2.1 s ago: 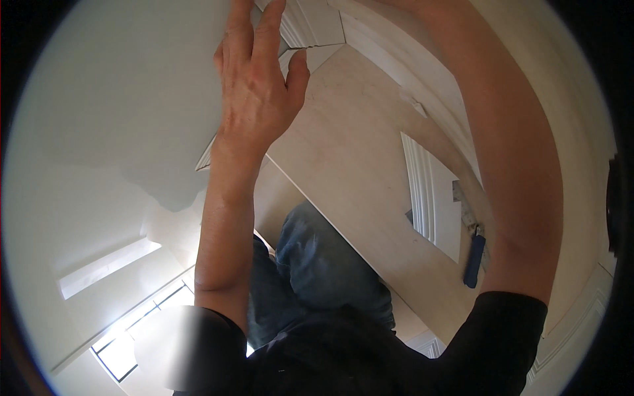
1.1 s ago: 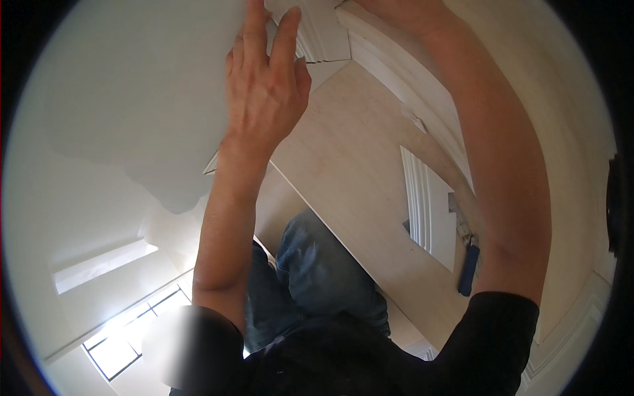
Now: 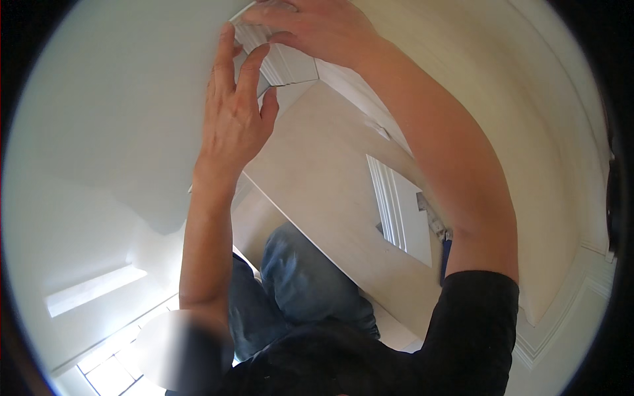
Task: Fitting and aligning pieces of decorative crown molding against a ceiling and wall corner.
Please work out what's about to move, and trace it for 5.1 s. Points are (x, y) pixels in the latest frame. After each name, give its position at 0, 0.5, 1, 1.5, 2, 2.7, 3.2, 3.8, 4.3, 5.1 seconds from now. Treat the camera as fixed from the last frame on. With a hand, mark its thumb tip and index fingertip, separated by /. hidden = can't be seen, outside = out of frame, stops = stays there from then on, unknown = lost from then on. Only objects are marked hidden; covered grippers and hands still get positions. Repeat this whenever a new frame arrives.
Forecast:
notched white molding piece: (283, 59) (287, 46) (267, 62) (275, 60) (270, 58) (267, 57) (277, 54) stops
long mitered white molding piece: (254, 9) outside outside outside outside outside outside outside outside outside
left hand: (262, 86)/(264, 46) (106, 291)/(74, 178) unknown
right hand: (272, 34)/(251, 18) (284, 17)/outside (274, 49)/(254, 34) (281, 44)/(258, 28) (275, 40)/(253, 25) (281, 34)/(254, 15) (290, 26)/(268, 5) (287, 33)/(265, 14) (287, 27)/(264, 1) (285, 31)/(263, 6)

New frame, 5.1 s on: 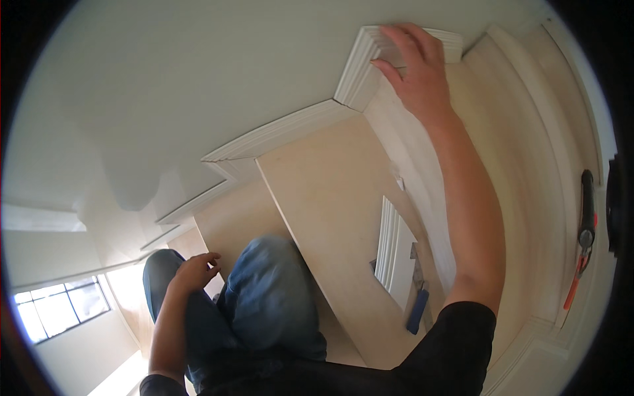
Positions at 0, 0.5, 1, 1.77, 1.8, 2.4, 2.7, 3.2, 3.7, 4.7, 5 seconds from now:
left hand: (218, 268)/(219, 258) (218, 269)/(217, 258) (218, 269)/(217, 258) (218, 269)/(217, 258) (219, 269)/(217, 258) (219, 268)/(217, 257) (219, 268)/(217, 257) (218, 264)/(218, 255) (303, 150)/(304, 110) (356, 115)/(352, 65) (352, 116)/(353, 67)
right hand: (378, 60)/(384, 31) (378, 61)/(379, 32) (378, 61)/(379, 33) (379, 60)/(377, 32) (379, 61)/(378, 32) (378, 60)/(377, 31) (377, 60)/(377, 31) (378, 61)/(377, 31) (375, 62)/(374, 33) (392, 57)/(397, 29) (391, 55)/(397, 24)

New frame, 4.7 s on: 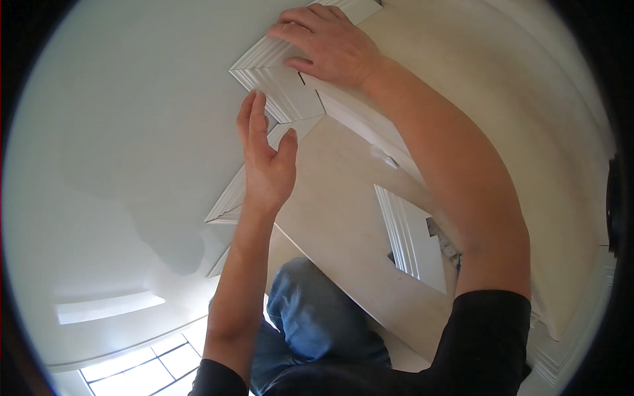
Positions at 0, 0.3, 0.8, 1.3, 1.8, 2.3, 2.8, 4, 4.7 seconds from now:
left hand: (288, 132)/(260, 93) (285, 134)/(261, 93) (278, 140)/(268, 94) (284, 131)/(251, 94) (299, 135)/(254, 101) (300, 134)/(252, 103) (298, 137)/(252, 102) (303, 132)/(253, 102) (297, 135)/(256, 101)
right hand: (291, 59)/(277, 32) (287, 58)/(270, 29) (292, 50)/(277, 28) (294, 35)/(285, 17) (293, 31)/(286, 13) (292, 32)/(287, 12) (291, 35)/(283, 19) (299, 27)/(292, 14) (303, 27)/(296, 17)

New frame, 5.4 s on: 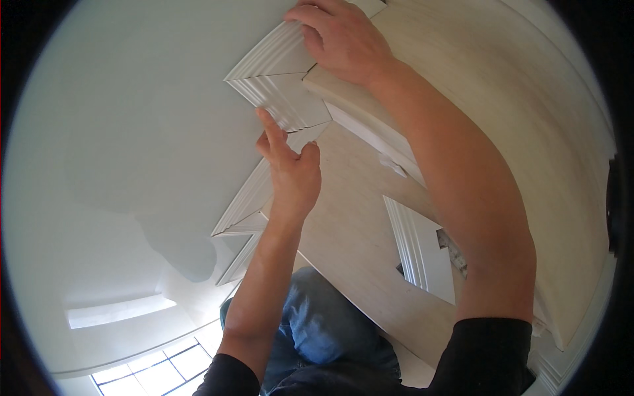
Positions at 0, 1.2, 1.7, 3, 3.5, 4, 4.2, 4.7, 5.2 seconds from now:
notched white molding piece: (284, 101) (284, 101) (282, 101) (281, 100) (283, 101) (284, 106) (292, 107) (302, 108) (254, 240)
left hand: (306, 144)/(259, 111) (308, 143)/(257, 114) (304, 145)/(258, 111) (298, 149)/(256, 111) (287, 153)/(255, 111) (288, 132)/(259, 110) (294, 123)/(283, 119) (304, 117)/(294, 115) (239, 253)/(241, 239)
right hand: (307, 31)/(295, 18) (309, 31)/(295, 18) (309, 31)/(295, 19) (310, 31)/(294, 17) (312, 28)/(297, 15) (311, 32)/(297, 16) (311, 32)/(298, 16) (307, 34)/(290, 18) (320, 30)/(299, 9)

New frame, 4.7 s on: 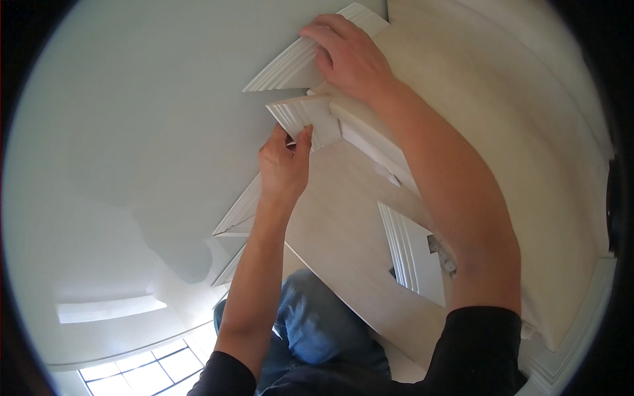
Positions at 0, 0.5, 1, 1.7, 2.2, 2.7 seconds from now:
notched white molding piece: (307, 119) (257, 239) (237, 309) (193, 332) (91, 354) hidden
long mitered white molding piece: (317, 53) (319, 53) (334, 52) stops
left hand: (309, 127)/(299, 125) (243, 250)/(244, 237) (222, 317)/(223, 303) (184, 339)/(189, 323) (73, 359)/(78, 333) unknown
right hand: (317, 51)/(303, 34) (329, 47)/(311, 26) (392, 108)/(389, 71) (482, 302)/(482, 281) (466, 305)/(467, 292) outside/(373, 372)

